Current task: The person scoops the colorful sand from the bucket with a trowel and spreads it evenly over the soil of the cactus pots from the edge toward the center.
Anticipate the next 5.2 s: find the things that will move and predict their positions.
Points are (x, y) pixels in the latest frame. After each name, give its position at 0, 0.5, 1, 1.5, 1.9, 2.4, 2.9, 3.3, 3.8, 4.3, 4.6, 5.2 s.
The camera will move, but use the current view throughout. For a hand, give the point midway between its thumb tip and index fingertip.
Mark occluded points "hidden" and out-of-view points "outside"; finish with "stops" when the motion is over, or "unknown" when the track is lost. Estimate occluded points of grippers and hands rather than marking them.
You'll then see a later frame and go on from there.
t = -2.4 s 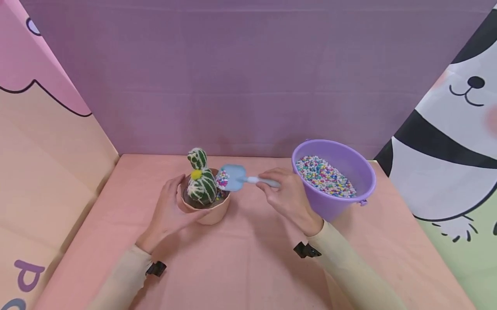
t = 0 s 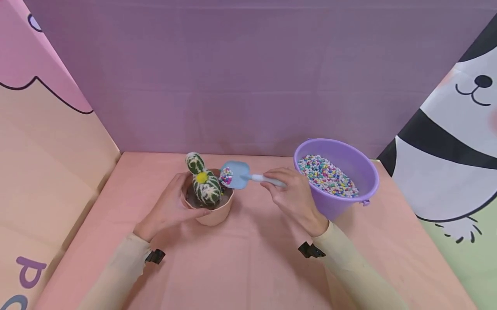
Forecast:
light blue trowel: (250, 177) (251, 177) (250, 176) (252, 177) (252, 176) (251, 176) (251, 176) (252, 176) (249, 175) (249, 175) (253, 176) (261, 169)
left hand: (216, 189) (216, 189) (220, 191) (220, 189) (223, 191) (221, 190) (223, 187) (225, 188) (225, 188) (225, 186) (218, 182) (198, 169)
right hand: (271, 179) (272, 179) (271, 179) (273, 180) (273, 181) (272, 180) (274, 181) (273, 181) (272, 181) (273, 180) (277, 180) (285, 175)

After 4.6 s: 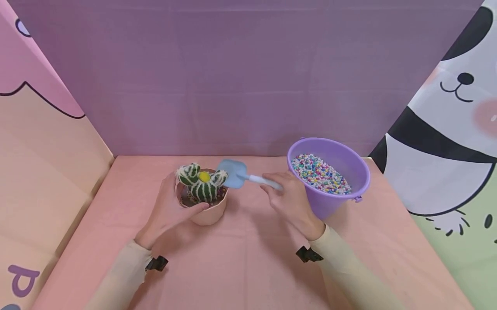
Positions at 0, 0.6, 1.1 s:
light blue trowel: (248, 177) (256, 169) (268, 164)
left hand: (213, 184) (193, 171) (201, 172)
right hand: (271, 180) (279, 174) (291, 170)

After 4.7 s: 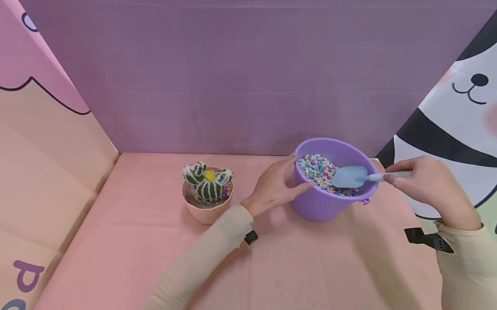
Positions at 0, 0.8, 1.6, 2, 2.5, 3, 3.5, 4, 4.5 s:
light blue trowel: (367, 177) (352, 180) (349, 171) (348, 168) (349, 168) (348, 171) (348, 171) (344, 171) (338, 172)
left hand: (313, 170) (312, 170) (311, 170) (312, 170) (312, 170) (311, 169) (312, 172) (311, 176) (305, 180)
right hand: (391, 173) (371, 176) (372, 176) (372, 173) (373, 173) (372, 174) (372, 174) (369, 175) (365, 176)

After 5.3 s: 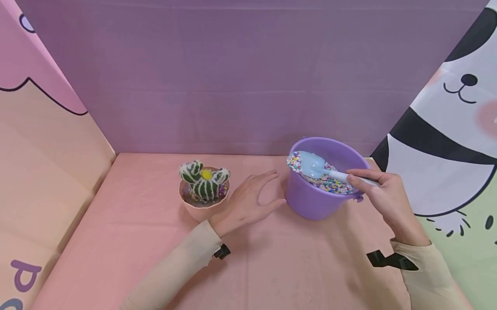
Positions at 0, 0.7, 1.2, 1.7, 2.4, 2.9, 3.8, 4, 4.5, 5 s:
light blue trowel: (327, 171) (311, 175) (301, 179) (292, 184) (278, 189) (266, 191) (253, 183) (252, 182) stops
left hand: (290, 186) (280, 194) (271, 199) (258, 201) (226, 206) (198, 191) (207, 187) stops
right hand: (354, 174) (338, 177) (327, 180) (318, 185) (303, 190) (290, 192) (275, 183) (273, 182) stops

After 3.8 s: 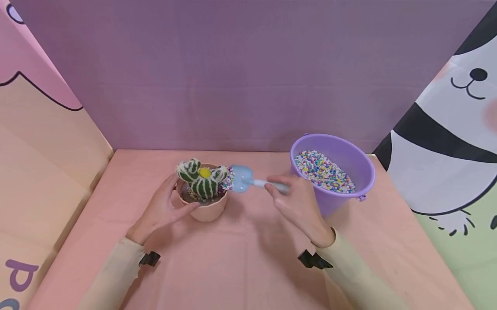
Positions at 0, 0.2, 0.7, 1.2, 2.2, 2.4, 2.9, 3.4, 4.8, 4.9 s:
light blue trowel: (253, 182) (252, 181) (251, 180) (249, 179) (248, 179) (248, 179) (246, 178) stops
left hand: (206, 185) (207, 184) (207, 185) (207, 185) (206, 186) (206, 187) (208, 189) (214, 187) stops
right hand: (275, 181) (274, 180) (272, 181) (270, 180) (267, 182) (267, 182) (264, 182) (262, 184) stops

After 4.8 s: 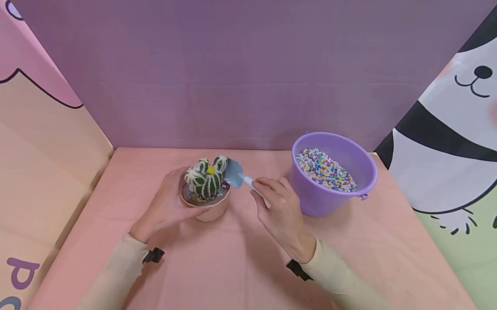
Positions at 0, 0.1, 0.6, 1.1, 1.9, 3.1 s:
light blue trowel: (244, 178) (244, 177) (244, 178) (250, 179) (264, 176) (318, 160)
left hand: (218, 186) (216, 186) (211, 185) (210, 185) (203, 174) (257, 197)
right hand: (261, 185) (261, 185) (260, 186) (269, 186) (287, 181) (342, 166)

